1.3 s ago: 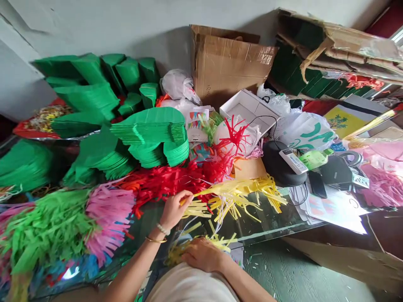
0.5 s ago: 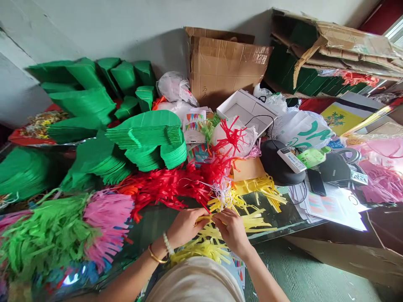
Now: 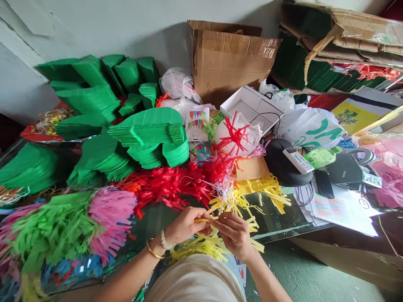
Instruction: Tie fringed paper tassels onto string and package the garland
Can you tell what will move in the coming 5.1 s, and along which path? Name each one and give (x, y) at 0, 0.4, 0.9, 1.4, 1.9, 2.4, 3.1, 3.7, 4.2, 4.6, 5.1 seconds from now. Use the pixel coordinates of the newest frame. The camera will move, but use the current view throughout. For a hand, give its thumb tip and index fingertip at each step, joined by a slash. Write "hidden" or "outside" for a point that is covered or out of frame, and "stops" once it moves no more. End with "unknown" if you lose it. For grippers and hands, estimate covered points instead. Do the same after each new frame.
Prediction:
yellow fringed paper tassel: (211, 221) (212, 220) (212, 222) (210, 231) (205, 237) (202, 235) (202, 233) (205, 232) stops
left hand: (214, 225)/(214, 226) (215, 221)/(214, 225) (210, 222)/(214, 225) (212, 217)/(214, 221) (208, 232)/(212, 233) (209, 229)/(207, 232) (210, 223)/(207, 224) (213, 222)/(214, 223) (215, 223)/(213, 226) (212, 226)/(213, 228) (214, 225)/(214, 224)
right hand: (221, 226)/(209, 222) (217, 222)/(212, 218) (218, 221)/(214, 227) (216, 217)/(209, 225) (212, 227)/(208, 228) (210, 227)/(208, 231) (224, 210)/(220, 209) (217, 222)/(214, 223) (217, 225)/(216, 224) (215, 228)/(213, 226) (215, 228)/(215, 227)

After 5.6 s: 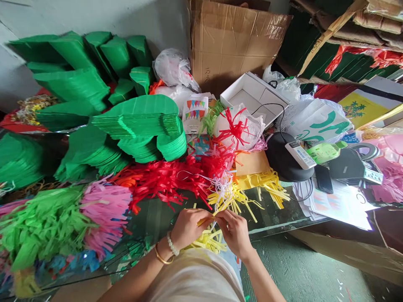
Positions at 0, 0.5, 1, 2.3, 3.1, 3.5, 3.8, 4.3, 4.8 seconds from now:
yellow fringed paper tassel: (205, 222) (190, 178) (205, 147) stops
yellow fringed paper tassel: (207, 242) (207, 242) (196, 242) (181, 217) (181, 224) (182, 222) (188, 220) (192, 218) (186, 217)
left hand: (214, 220)/(216, 220) (186, 189)/(186, 184) (182, 247)/(182, 248) (110, 248)/(115, 223) (156, 244)/(161, 242) (151, 227)/(154, 226) (158, 237)/(167, 227) (169, 235)/(178, 225) (166, 240)/(176, 232)
right hand: (219, 218)/(214, 222) (214, 161)/(213, 163) (200, 246)/(201, 246) (179, 241)/(170, 240) (185, 239)/(179, 236) (189, 223)/(188, 224) (188, 222)/(188, 223) (198, 223)/(191, 216) (183, 239)/(175, 231)

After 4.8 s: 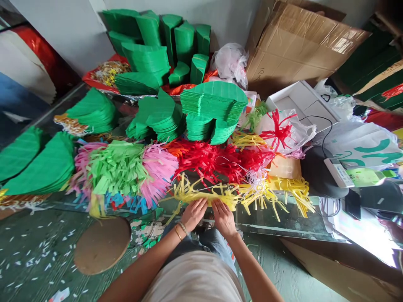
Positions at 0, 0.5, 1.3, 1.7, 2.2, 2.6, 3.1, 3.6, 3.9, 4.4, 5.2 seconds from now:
yellow fringed paper tassel: (209, 198) (207, 196) (209, 194) (209, 195) (212, 196) (209, 196) (208, 196) (212, 197) (214, 199) (211, 209) (210, 231)
left hand: (201, 208)/(209, 204) (196, 193)/(198, 193) (206, 198)/(210, 198) (201, 190)/(198, 191) (207, 197)/(211, 198) (206, 195)/(208, 196) (198, 192)/(198, 192) (207, 199)/(212, 197) (206, 200)/(212, 198) (205, 205)/(213, 203) (207, 214)/(212, 209)
right hand: (216, 212)/(209, 204) (220, 195)/(220, 199) (213, 201)/(210, 198) (219, 196)/(219, 199) (220, 196)/(218, 196) (214, 198)/(210, 197) (218, 195)/(217, 196) (221, 195)/(218, 198) (221, 198)/(219, 201) (212, 211)/(210, 214) (214, 219)/(212, 219)

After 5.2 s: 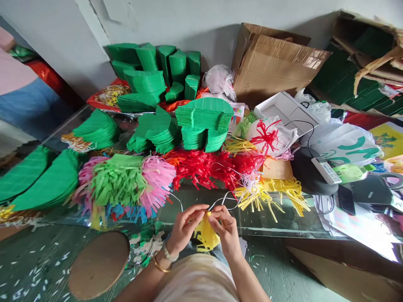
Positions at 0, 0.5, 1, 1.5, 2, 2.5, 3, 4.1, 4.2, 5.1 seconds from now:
yellow fringed paper tassel: (207, 229) (211, 228) (213, 228) (213, 230) (205, 229) (189, 220) (191, 219) (203, 225) stops
left hand: (203, 213)/(208, 210) (211, 215)/(215, 219) (209, 213)/(216, 210) (215, 218)/(220, 212) (204, 213)/(206, 220) (189, 207)/(193, 212) (195, 204)/(197, 209) (209, 220)/(211, 226) (209, 221)/(210, 226) (212, 223)/(213, 228)
right hand: (209, 217)/(208, 218) (219, 216)/(217, 224) (212, 221)/(212, 223) (212, 217)/(211, 219) (209, 209)/(205, 211) (208, 184)/(207, 185) (206, 200)/(206, 201) (217, 221)/(215, 223) (217, 223)/(215, 225) (221, 226)/(218, 228)

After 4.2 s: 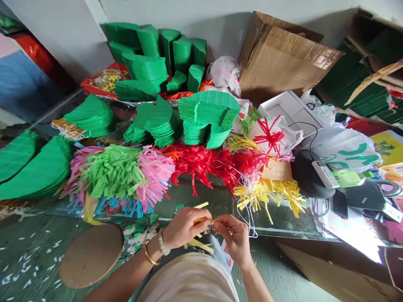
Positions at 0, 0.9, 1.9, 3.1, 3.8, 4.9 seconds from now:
yellow fringed paper tassel: (203, 225) (205, 225) (212, 218) (216, 231) stops
left hand: (209, 221)/(210, 227) (212, 223)/(213, 228) (217, 218)/(220, 219) (223, 223)/(223, 226) (226, 227)/(225, 229) (229, 228)/(224, 230)
right hand: (217, 223)/(214, 225) (221, 226)/(218, 228) (226, 217)/(222, 221) (227, 225)/(225, 226) (230, 228)/(228, 227) (238, 228)/(231, 228)

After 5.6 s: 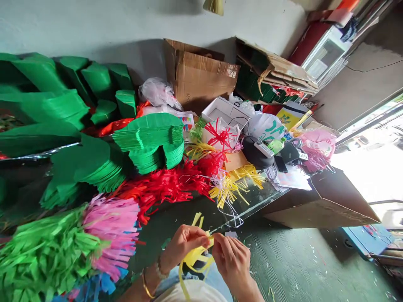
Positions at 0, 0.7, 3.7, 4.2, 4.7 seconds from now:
yellow fringed paper tassel: (197, 250) (213, 141) (210, 144) stops
bundle of white string: (219, 180) (219, 180) (219, 180) (196, 187) (190, 187)
left hand: (210, 239)/(211, 248) (207, 154)/(205, 150) (162, 184)/(154, 178) (200, 179)/(198, 184) (203, 179)/(200, 188)
right hand: (216, 243)/(211, 240) (234, 155)/(233, 157) (277, 176)/(268, 183) unknown

